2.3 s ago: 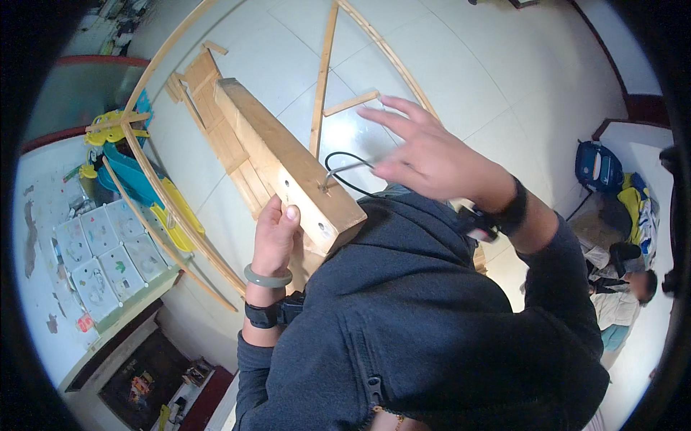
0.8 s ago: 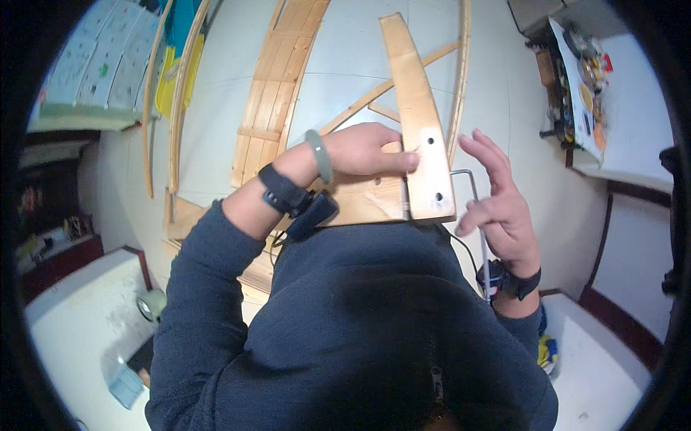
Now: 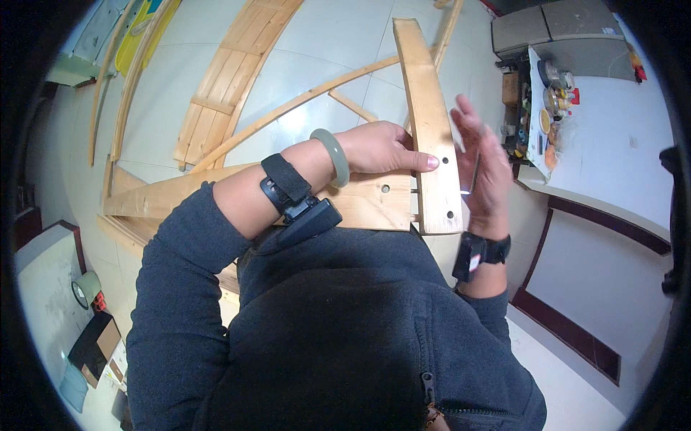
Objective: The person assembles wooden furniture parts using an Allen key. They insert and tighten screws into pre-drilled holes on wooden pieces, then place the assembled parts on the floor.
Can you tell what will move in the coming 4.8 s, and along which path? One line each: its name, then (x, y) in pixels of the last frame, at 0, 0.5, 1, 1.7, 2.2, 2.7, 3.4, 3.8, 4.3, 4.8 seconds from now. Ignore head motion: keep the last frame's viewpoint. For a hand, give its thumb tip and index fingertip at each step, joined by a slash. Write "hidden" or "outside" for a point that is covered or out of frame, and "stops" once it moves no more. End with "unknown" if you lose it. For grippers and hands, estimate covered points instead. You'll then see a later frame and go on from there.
short curved wooden leg: (429, 124) (427, 123) (428, 124) (425, 117) (426, 110) (426, 108) (424, 91) (424, 89) (427, 92) (428, 94)
metal Allen key: (475, 172) (464, 208) (488, 207) (495, 166) (457, 178) (488, 204) (489, 113) (471, 187) (492, 113) (463, 169)
long metal bolt: (415, 191) (412, 194) (417, 189) (421, 177) (402, 179) (422, 166) (426, 139) (409, 149) (431, 138) (404, 157)
long wooden board: (254, 196) (250, 194) (245, 188) (273, 183) (282, 172) (277, 173) (275, 151) (277, 150) (279, 153) (283, 154)
small wooden dowel: (415, 218) (412, 220) (410, 220) (406, 213) (406, 203) (408, 201) (404, 182) stops
left hand: (439, 163)/(421, 158) (438, 169)/(416, 157) (434, 165)/(413, 156) (433, 157)/(412, 148) (434, 149)/(415, 140) (434, 147)/(418, 137) (432, 125)/(414, 120) (433, 122)/(414, 116) (435, 131)/(416, 124) (440, 129)/(419, 125)
right hand: (490, 134)/(460, 120) (467, 226)/(458, 224) (550, 221)/(477, 233) (531, 163)/(474, 160) (470, 167)/(442, 167) (523, 238)/(477, 239) (540, 120)/(466, 99) (489, 205)/(455, 219) (540, 123)/(465, 101) (466, 184)/(446, 176)

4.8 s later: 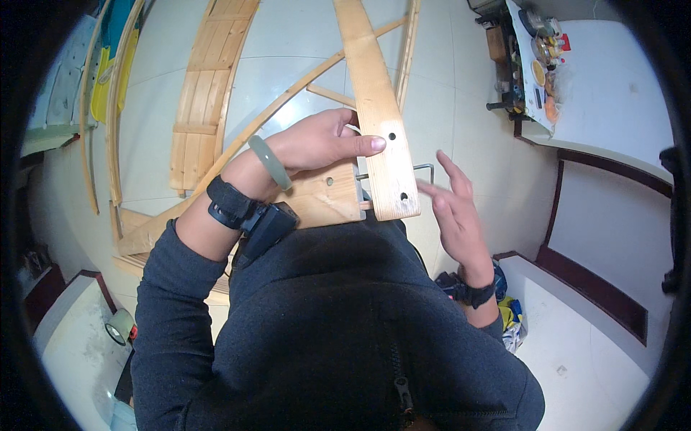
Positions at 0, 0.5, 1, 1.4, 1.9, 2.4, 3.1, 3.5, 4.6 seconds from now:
short curved wooden leg: (374, 99) (370, 112) (373, 116) (374, 122) (380, 125) (379, 136) (376, 111) (379, 115) (401, 102)
metal Allen key: (432, 176) (424, 142) (446, 229) (424, 165) (449, 243) (421, 127) (426, 175) (437, 183) hidden
long metal bolt: (363, 177) (355, 183) (368, 189) (357, 190) (374, 202) (369, 211) (365, 187) (369, 193) (384, 191)
long wooden board: (238, 210) (313, 204) (323, 207) (329, 215) (325, 223) (321, 237) (308, 217) (311, 218) (293, 218)
small wooden dowel: (366, 205) (360, 210) (360, 215) (359, 218) (366, 224) (368, 234) (370, 216) (375, 215) (394, 214)
left hand: (388, 144)/(377, 133) (382, 148)/(372, 135) (383, 150)/(371, 137) (384, 157)/(374, 143) (387, 164)/(375, 148) (388, 177)/(380, 161) (389, 159)/(377, 138) (390, 156)/(380, 144) (366, 144)/(376, 167)
right hand: (435, 195)/(416, 184) (433, 140)/(410, 126) (452, 233)/(433, 236) (433, 163)/(406, 152) (455, 242)/(430, 255) (427, 152)/(398, 139) (439, 178)/(416, 170) (441, 201)/(423, 194) (415, 178)/(433, 90)

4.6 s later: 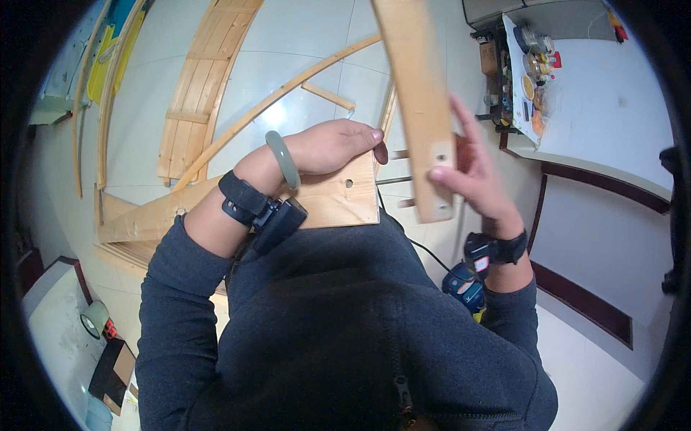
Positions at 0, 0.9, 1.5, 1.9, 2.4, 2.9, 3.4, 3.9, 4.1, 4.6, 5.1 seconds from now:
short curved wooden leg: (421, 97) (427, 103) (361, 51) (337, 49) (399, 46) (401, 29) (392, 36) (332, 25) (321, 25) (346, 40) outside
metal Allen key: hidden hidden (440, 151) (449, 158) (463, 169) (454, 121) (453, 166) (420, 151) (398, 155) (408, 81) (453, 150)
long metal bolt: (397, 180) (421, 169) (363, 125) (339, 146) (385, 141) (385, 131) (377, 124) (386, 123) (353, 125) (397, 143) (431, 75)
long wooden board: (308, 199) (303, 153) (238, 251) stops
small wooden dowel: (406, 203) (436, 195) (383, 152) (361, 175) (412, 171) (412, 151) (389, 159) hidden hidden hidden hidden
small wooden dowel: (401, 154) (423, 144) (353, 96) (328, 110) (384, 103) (387, 97) (367, 85) hidden hidden hidden hidden
left hand: (381, 135)/(385, 159) (353, 90)/(347, 125) (352, 137)/(347, 161) (322, 163)/(307, 162) (351, 153)/(348, 150) (359, 143)/(354, 150) (381, 104)/(360, 117) (368, 78)/(340, 80) (353, 78)/(321, 85) (389, 108)/(334, 103) (321, 72)/(295, 64)
right hand: (430, 169)/(450, 91) (460, 143)/(437, 123) (396, 82)/(369, 59) (377, 111)/(359, 64) (445, 125)/(384, 74) (433, 125)/(402, 69) (425, 85)/(371, 79) (434, 152)/(399, 108) (426, 191)/(409, 178) (416, 62)/(403, 50) (482, 185)/(419, 147)

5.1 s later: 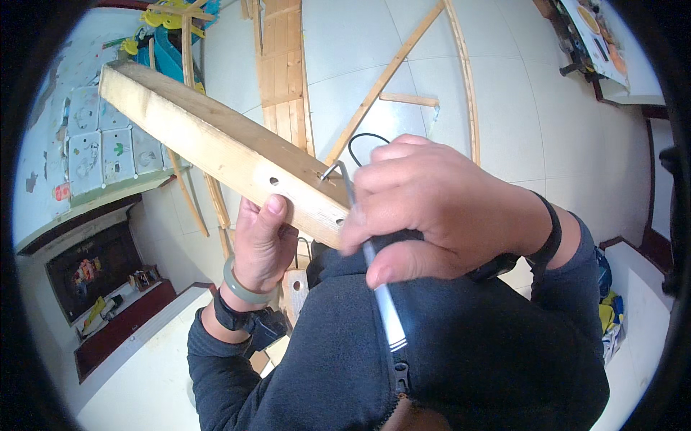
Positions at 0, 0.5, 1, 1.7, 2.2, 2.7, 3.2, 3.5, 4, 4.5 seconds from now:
short curved wooden leg: (221, 145) (210, 172) (237, 165) (230, 169) (226, 187) (220, 181) (230, 171) (238, 165) (297, 136) (320, 106)
metal Allen key: (365, 239) (360, 163) (310, 154) (322, 159) (329, 162) (349, 171) (405, 100) (321, 204) (371, 146) (395, 168)
long metal bolt: (322, 178) (304, 180) (341, 195) (326, 200) (318, 203) (304, 187) (318, 201) (317, 201) (315, 200) (317, 192)
small wooden dowel: hidden hidden hidden hidden hidden hidden hidden (315, 251) (354, 214) (339, 215)
left hand: (271, 199)/(284, 164) (253, 213)/(267, 170) (280, 218)/(294, 172) (281, 219)/(289, 175) (272, 235)/(277, 186) (263, 218)/(269, 177) (272, 220)/(278, 183) (277, 199)/(281, 175) (292, 213)/(298, 173) (297, 202)/(300, 204)
right hand: (364, 285)/(346, 238) (398, 193)/(399, 190) (312, 120)/(295, 162) (333, 212)/(295, 215) (345, 147)/(330, 154) (371, 197)/(393, 195) (375, 115)/(363, 116) (305, 225)/(300, 178) (349, 154)/(328, 162) (343, 186)/(349, 119)

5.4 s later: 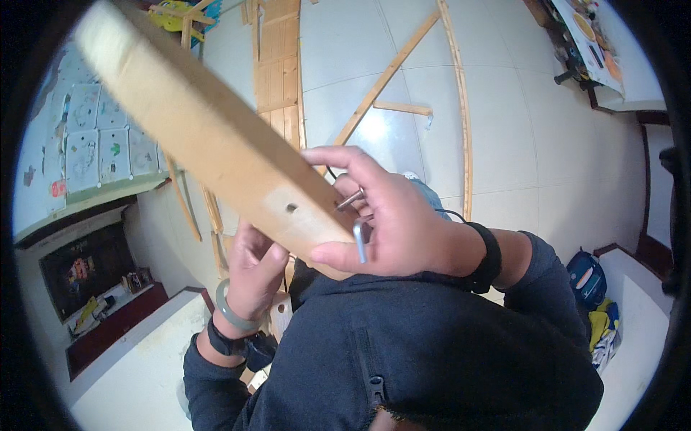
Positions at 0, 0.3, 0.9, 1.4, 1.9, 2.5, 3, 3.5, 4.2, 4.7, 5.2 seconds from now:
short curved wooden leg: (221, 140) (248, 143) (262, 132) (303, 136) (322, 142) (434, 247) (443, 269) (452, 281) (467, 316) (477, 328) (481, 320)
metal Allen key: (360, 237) (347, 244) (503, 139) (539, 250) hidden hidden (518, 373) (531, 363) (474, 327) (486, 338) (501, 318)
long metal bolt: (349, 200) (339, 205) (461, 128) (568, 228) (524, 345) (520, 360) hidden hidden hidden hidden hidden
small wooden dowel: hidden hidden hidden hidden hidden hidden hidden hidden (415, 373) (420, 380) (447, 379)
small wooden dowel: (267, 205) (252, 211) (250, 196) hidden hidden hidden hidden hidden (429, 340) (443, 355) (458, 327)
left hand: (284, 242)/(280, 199) (301, 251)/(288, 189) (286, 232)/(284, 186) (267, 223)/(300, 196) (264, 177)/(291, 176) (376, 303)/(377, 280) (403, 319)/(395, 297) (410, 344)/(399, 318) (429, 351)/(430, 334) (444, 354)/(436, 359) (453, 379)/(440, 376)
right hand: (316, 255)/(313, 155) (326, 250)/(322, 165) (494, 108)/(484, 129) (556, 233)/(552, 232) (518, 343)/(519, 338) (515, 351)/(516, 349) (512, 364)/(515, 366) (533, 355)/(530, 350) (461, 344)/(446, 315) (468, 357)/(463, 314) (491, 328)/(468, 307)

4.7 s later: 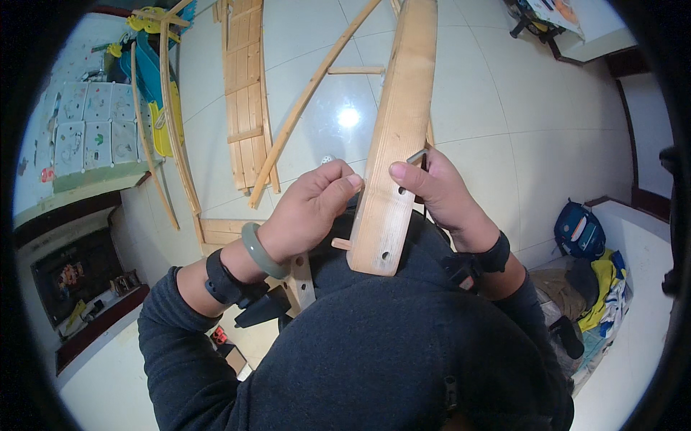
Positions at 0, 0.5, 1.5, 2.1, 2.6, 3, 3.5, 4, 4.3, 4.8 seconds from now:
short curved wooden leg: (399, 140) (411, 144) (409, 144) (409, 145) (406, 161) (403, 145) (341, 89) (329, 95) (364, 105) (381, 112)
metal Allen key: (422, 159) (437, 136) (439, 150) (438, 155) (431, 149) (427, 140) (364, 74) (350, 83) (385, 96) (400, 108)
long wooden board: (300, 282) (300, 282) (300, 282) (300, 282) (256, 209) (245, 188) (217, 191) (226, 190) (230, 183) (238, 174)
small wooden dowel: (341, 244) (373, 222) (361, 197) hidden hidden hidden hidden hidden hidden hidden
small wooden dowel: (360, 183) (381, 158) (389, 196) (388, 203) (393, 189) hidden hidden hidden hidden hidden
left hand: (357, 175)/(354, 197) (380, 214)/(365, 224) (354, 180)/(362, 191) (390, 202)/(379, 221) (396, 188)/(377, 204) (270, 128)/(270, 133) (266, 144)/(272, 156) (270, 147)/(273, 160) (274, 147)/(273, 160) (271, 144)/(270, 152)
right hand: (389, 165)/(387, 146) (419, 134)/(394, 141) (418, 157)/(396, 153) (415, 161)/(399, 147) (419, 151)/(392, 169) (422, 151)/(407, 163) (357, 80)/(365, 103) (337, 85)/(342, 111) (375, 92)/(370, 118) (396, 104)/(378, 124)

